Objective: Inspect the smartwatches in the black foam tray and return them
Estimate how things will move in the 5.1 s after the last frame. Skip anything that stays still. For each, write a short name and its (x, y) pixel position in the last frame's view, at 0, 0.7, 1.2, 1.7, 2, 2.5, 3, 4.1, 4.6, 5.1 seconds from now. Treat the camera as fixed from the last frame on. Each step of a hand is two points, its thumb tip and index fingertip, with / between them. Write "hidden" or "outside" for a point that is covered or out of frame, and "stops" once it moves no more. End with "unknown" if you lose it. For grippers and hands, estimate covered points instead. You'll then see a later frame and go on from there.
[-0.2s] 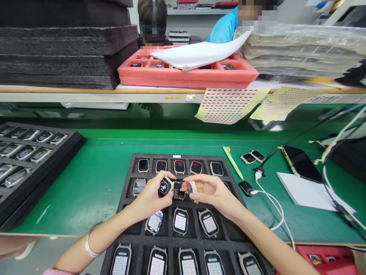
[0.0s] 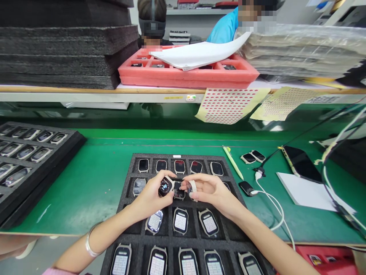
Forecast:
silver smartwatch body: (166, 186) (165, 186) (164, 185) (165, 183) (167, 181) (170, 182) (170, 182) (170, 183) (168, 186) (133, 208)
silver smartwatch body: (192, 188) (192, 188) (193, 190) (191, 186) (190, 182) (191, 182) (190, 180) (195, 181) (191, 188) (200, 186)
left hand: (171, 192)/(175, 178) (169, 191)/(175, 179) (169, 192)/(175, 178) (172, 190)/(174, 174) (174, 185)/(175, 171) (173, 189)/(176, 172) (172, 191)/(175, 171) (176, 185)/(176, 175) (178, 191)/(176, 174) (135, 214)/(141, 195)
right hand: (191, 195)/(185, 179) (193, 194)/(186, 179) (192, 196)/(185, 181) (194, 181)/(184, 173) (194, 185)/(183, 167) (188, 195)/(185, 169) (191, 197)/(185, 166) (199, 176)/(190, 168) (191, 198)/(184, 175) (203, 192)/(195, 177)

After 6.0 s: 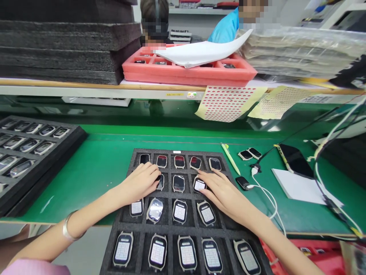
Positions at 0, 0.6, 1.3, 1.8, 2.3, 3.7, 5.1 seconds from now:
silver smartwatch body: (160, 183) (161, 186) (166, 161) (161, 165) (162, 168) (161, 168) (165, 167)
silver smartwatch body: (178, 183) (178, 187) (188, 160) (190, 167) (186, 169) (186, 170) (187, 165)
left hand: (159, 181)/(161, 178) (163, 185)/(162, 182) (170, 153)/(173, 150) (171, 166)/(171, 156) (169, 171)/(172, 159) (167, 171)/(170, 160) (165, 168)/(170, 156)
right hand: (202, 187)/(195, 177) (176, 187)/(177, 181) (189, 155)/(181, 148) (191, 163)/(179, 156) (190, 171)/(180, 159) (191, 170)/(180, 160) (190, 163)/(181, 152)

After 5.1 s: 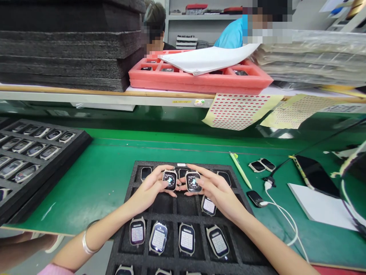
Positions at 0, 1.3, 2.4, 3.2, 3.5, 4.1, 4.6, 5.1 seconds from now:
silver smartwatch body: (193, 182) (190, 186) (191, 188) (192, 188) (192, 189) (194, 183) (190, 182) (190, 190)
left hand: (169, 181)/(174, 168) (173, 190)/(175, 176) (169, 191)/(175, 178) (169, 190)/(173, 178) (169, 188)/(173, 176) (168, 185)/(174, 173) (173, 187)/(175, 173) (171, 188)/(174, 176)
right hand: (196, 178)/(187, 164) (194, 190)/(184, 174) (192, 193)/(185, 179) (194, 191)/(187, 179) (194, 191)/(187, 178) (195, 181)/(187, 166) (195, 182)/(186, 165) (193, 196)/(185, 179)

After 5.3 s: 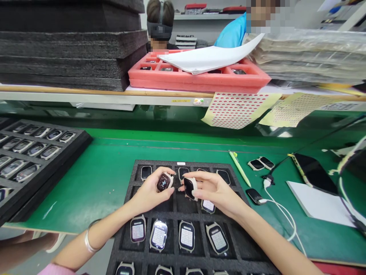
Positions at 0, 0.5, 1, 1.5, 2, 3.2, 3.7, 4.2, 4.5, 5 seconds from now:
silver smartwatch body: (190, 188) (191, 188) (191, 189) (191, 190) (191, 189) (193, 181) (188, 181) (191, 186) stops
right hand: (193, 193)/(184, 175) (193, 194)/(185, 177) (193, 196)/(184, 179) (192, 195)/(184, 179) (193, 195)/(185, 180) (194, 177)/(186, 164) (195, 179)/(186, 163) (193, 190)/(185, 174) stops

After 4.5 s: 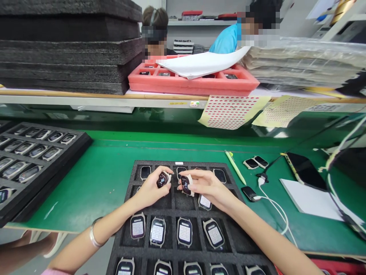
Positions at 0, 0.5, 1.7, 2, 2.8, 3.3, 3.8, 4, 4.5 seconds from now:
right hand: (189, 186)/(180, 173) (188, 186)/(180, 172) (187, 191)/(179, 177) (186, 193)/(179, 178) (187, 189)/(179, 175) (189, 176)/(180, 167) (189, 175)/(181, 164) (189, 175)/(181, 165) (185, 193)/(180, 166)

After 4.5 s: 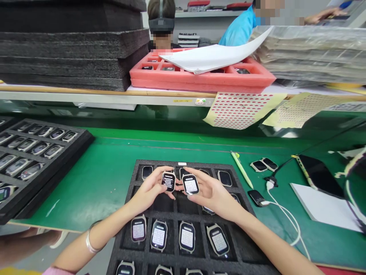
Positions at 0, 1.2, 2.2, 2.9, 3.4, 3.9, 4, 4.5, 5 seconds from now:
silver smartwatch body: (190, 184) (187, 200) stops
silver smartwatch body: (225, 178) (224, 178) (195, 178) (195, 183) stops
left hand: (169, 186)/(175, 169) (178, 198)/(177, 173) (180, 182)/(180, 165) (177, 187)/(182, 172) (177, 188)/(183, 174) (177, 187)/(182, 171) stops
right hand: (188, 198)/(183, 168) (220, 175)/(221, 169) (198, 177)/(187, 164) (201, 184)/(187, 169) stops

